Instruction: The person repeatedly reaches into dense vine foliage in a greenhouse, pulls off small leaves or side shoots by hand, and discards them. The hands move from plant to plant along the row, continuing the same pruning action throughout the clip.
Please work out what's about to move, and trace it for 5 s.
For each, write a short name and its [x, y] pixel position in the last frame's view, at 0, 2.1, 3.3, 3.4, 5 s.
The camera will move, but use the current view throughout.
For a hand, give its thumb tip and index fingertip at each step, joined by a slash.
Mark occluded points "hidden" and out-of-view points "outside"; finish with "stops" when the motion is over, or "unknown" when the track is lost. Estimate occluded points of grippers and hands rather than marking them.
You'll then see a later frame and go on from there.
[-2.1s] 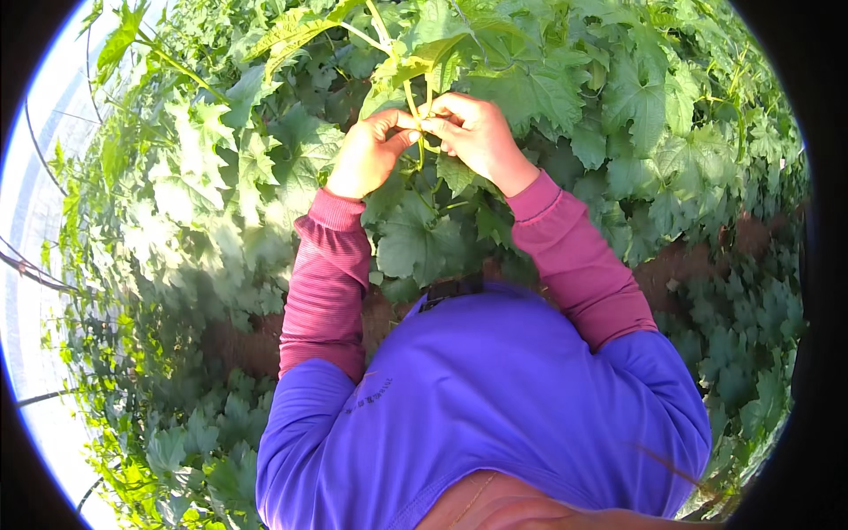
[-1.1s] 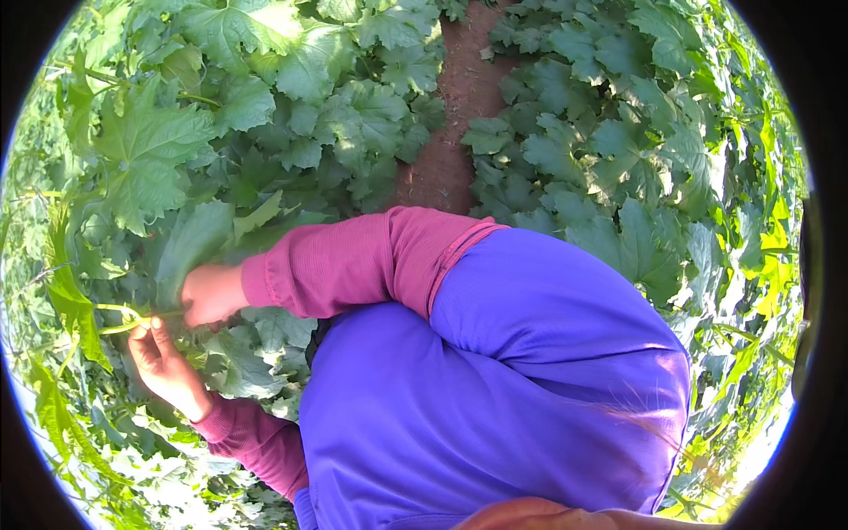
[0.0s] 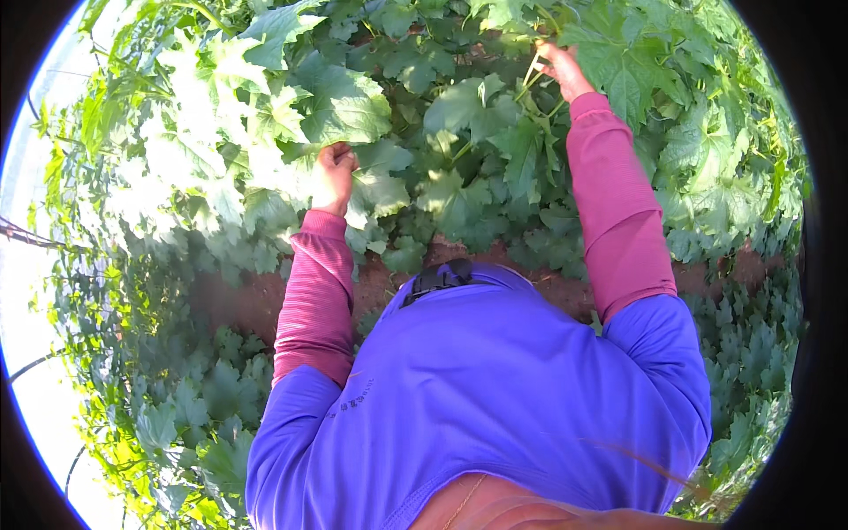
leafy vine with forked yellow-green stem: [546, 46] [439, 46] stops
upright leafy vine with slender tip: [219, 26] [245, 164] [290, 169] [293, 174] [279, 238]
thin white support string: hidden hidden [239, 65] [239, 65] [356, 135]
left hand: [350, 153]/[348, 142] [356, 233]/[360, 214] [369, 250]/[368, 231] [365, 253]/[366, 235] [270, 183]/[267, 170]
right hand: [538, 41]/[540, 40] [363, 233]/[359, 226] [342, 175]/[338, 159] [354, 182]/[343, 162] unknown

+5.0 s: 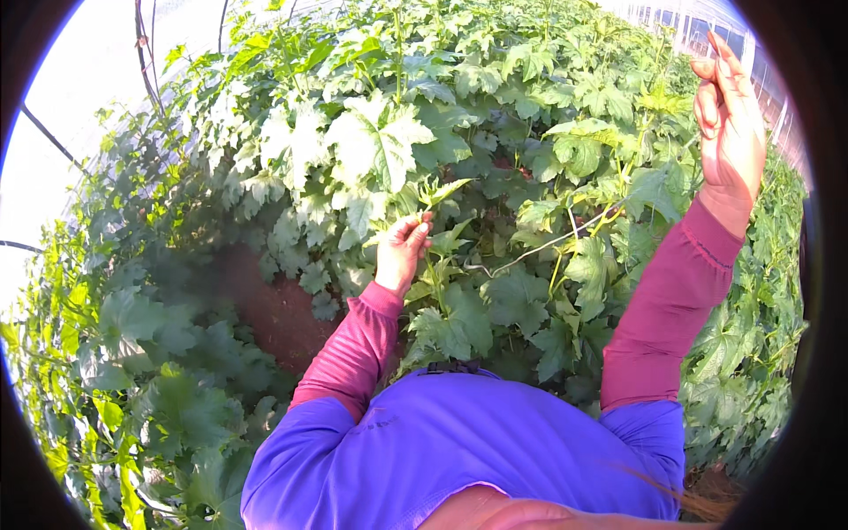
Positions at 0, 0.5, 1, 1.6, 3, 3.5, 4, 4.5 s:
upright leafy vine with slender tip: [432, 265] [513, 175] [528, 168] [550, 183] [497, 194] [476, 186] [444, 172] [483, 174]
thin white support string: [570, 235] [557, 184] [569, 165] [579, 131] [499, 155] stops
left hand: [426, 225]/[429, 215] [541, 81]/[509, 18] [565, 57]/[563, 47] [444, 149]/[446, 145] [476, 279]/[483, 284] [454, 254]/[463, 264] [427, 246]/[441, 244] [446, 256]/[450, 244]
right hand: [713, 65]/[695, 36] [553, 132]/[558, 125] [591, 20]/[565, 35] [593, 121]/[592, 100] [494, 202]/[505, 181] [480, 184]/[493, 190] [455, 328]/[442, 320] [473, 235]/[466, 224]

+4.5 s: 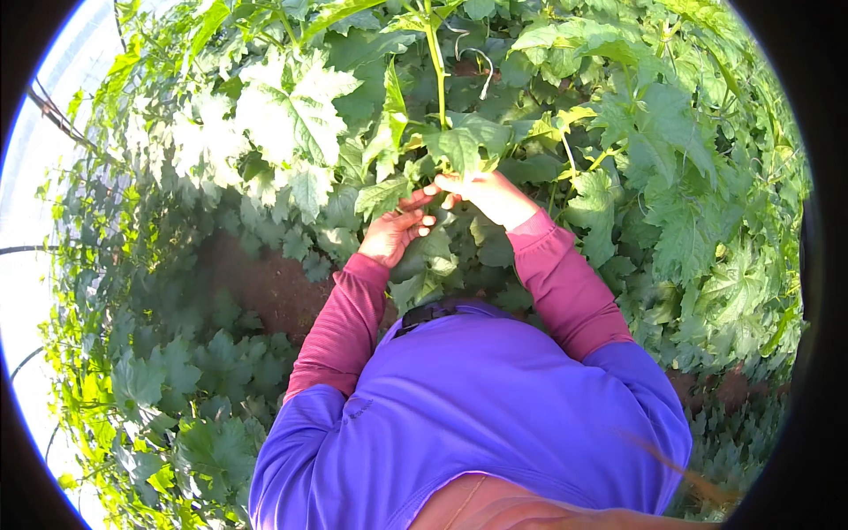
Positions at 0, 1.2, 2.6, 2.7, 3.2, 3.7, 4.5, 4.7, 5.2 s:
leafy vine with broad pale leaf: [292, 46] [292, 46] [325, 101] [322, 105] [298, 134] [300, 157] [288, 137] [294, 138] [273, 134]
left hand: [419, 212]/[422, 195] [340, 105]/[338, 108] [350, 189]/[357, 188] [354, 189]/[363, 193] [322, 171]/[338, 174] [320, 203]/[330, 204] [312, 175]/[318, 164] [313, 175]/[320, 165] [293, 193]/[289, 175]
right hand: [446, 185]/[434, 169] [392, 195]/[394, 174] [372, 228]/[375, 219] [367, 237]/[372, 230] [333, 265]/[339, 268] [365, 191]/[358, 199] [349, 265]/[349, 245] [301, 243]/[295, 217] [309, 201]/[299, 169]

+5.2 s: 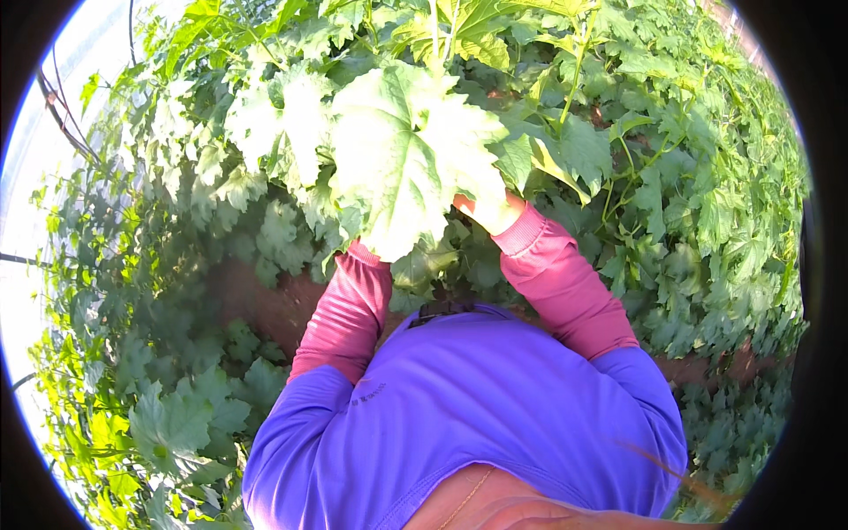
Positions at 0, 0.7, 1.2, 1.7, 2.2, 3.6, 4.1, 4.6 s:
leafy vine with broad pale leaf: [431, 106] [445, 106] [448, 84] [433, 120] [437, 188] [428, 214] [473, 89] [475, 88]
thin white support string: hidden hidden [462, 29] [462, 29] [462, 29] [576, 122] [505, 32] outside
left hand: [412, 180]/[406, 161] [419, 179]/[418, 168] [407, 166]/[413, 163] [431, 183]/[442, 190] [442, 260]/[442, 245] [417, 166]/[428, 164] [511, 7]/outside outside
right hand: [448, 183]/[431, 152] [464, 180]/[448, 167] [444, 228]/[440, 225] [432, 164]/[432, 144] [444, 226]/[439, 218] [699, 14]/outside [534, 76]/[546, 69] outside

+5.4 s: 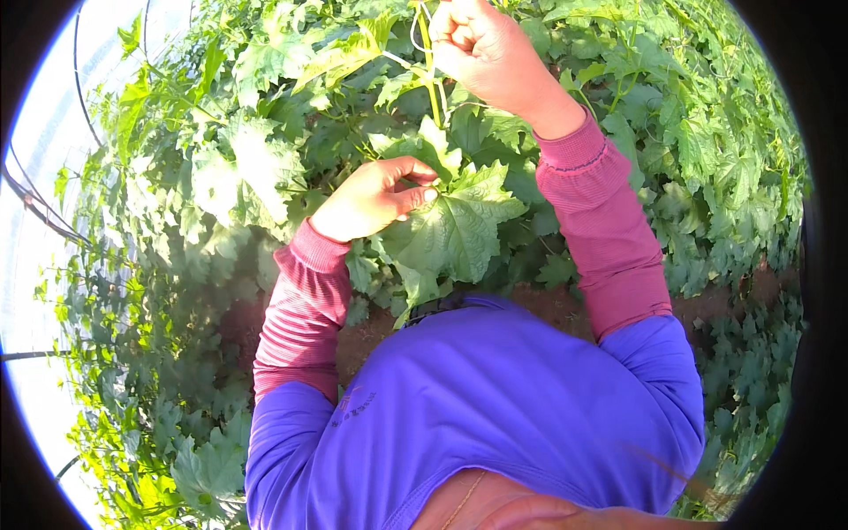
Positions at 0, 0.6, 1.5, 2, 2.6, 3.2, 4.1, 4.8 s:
leafy vine with broad pale leaf: [433, 99] [405, 109] [369, 84] hidden hidden [472, 47] hidden hidden
leaning leafy vine with large dark leaf: [201, 109] [201, 109] [201, 109] [201, 109] [201, 109] [201, 109] [277, 153] [292, 149]
left hand: [432, 193]/[434, 187] [422, 174]/[443, 155] [365, 150]/[368, 139] outside [483, 147]/[465, 111] [370, 125]/[369, 113] [339, 215]/[338, 199] [339, 202]/[344, 188]
right hand: [447, 46]/outside [470, 124]/[482, 114] [497, 127]/[499, 127] [631, 130]/[630, 124] [582, 144]/[578, 137] [477, 243]/[473, 238] [341, 191]/[348, 198] [358, 212]/[361, 197]

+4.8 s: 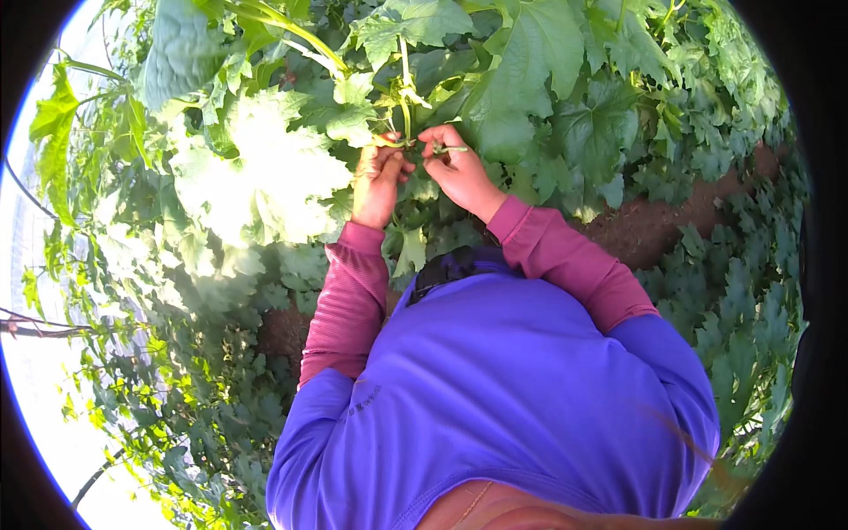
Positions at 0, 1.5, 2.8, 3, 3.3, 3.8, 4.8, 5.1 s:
leaning leafy vine with large dark leaf: [358, 86] [359, 87] [362, 67] [340, 52] [320, 78] [360, 117] [467, 59] [495, 37]
left hand: [398, 157]/[398, 138] [407, 127]/[413, 119] [403, 131]/[415, 117] [407, 131]/[411, 110] [412, 114]/[410, 107] [446, 172]/[433, 167] [432, 110]/[424, 99] [294, 66]/[287, 65]
right hand: [426, 161]/[423, 143] [427, 111]/[426, 117] [451, 157]/[448, 147] [439, 244]/[433, 237] [381, 150]/[369, 126] [384, 123]/[386, 113] [481, 90]/[473, 66] [477, 75]/[466, 54]

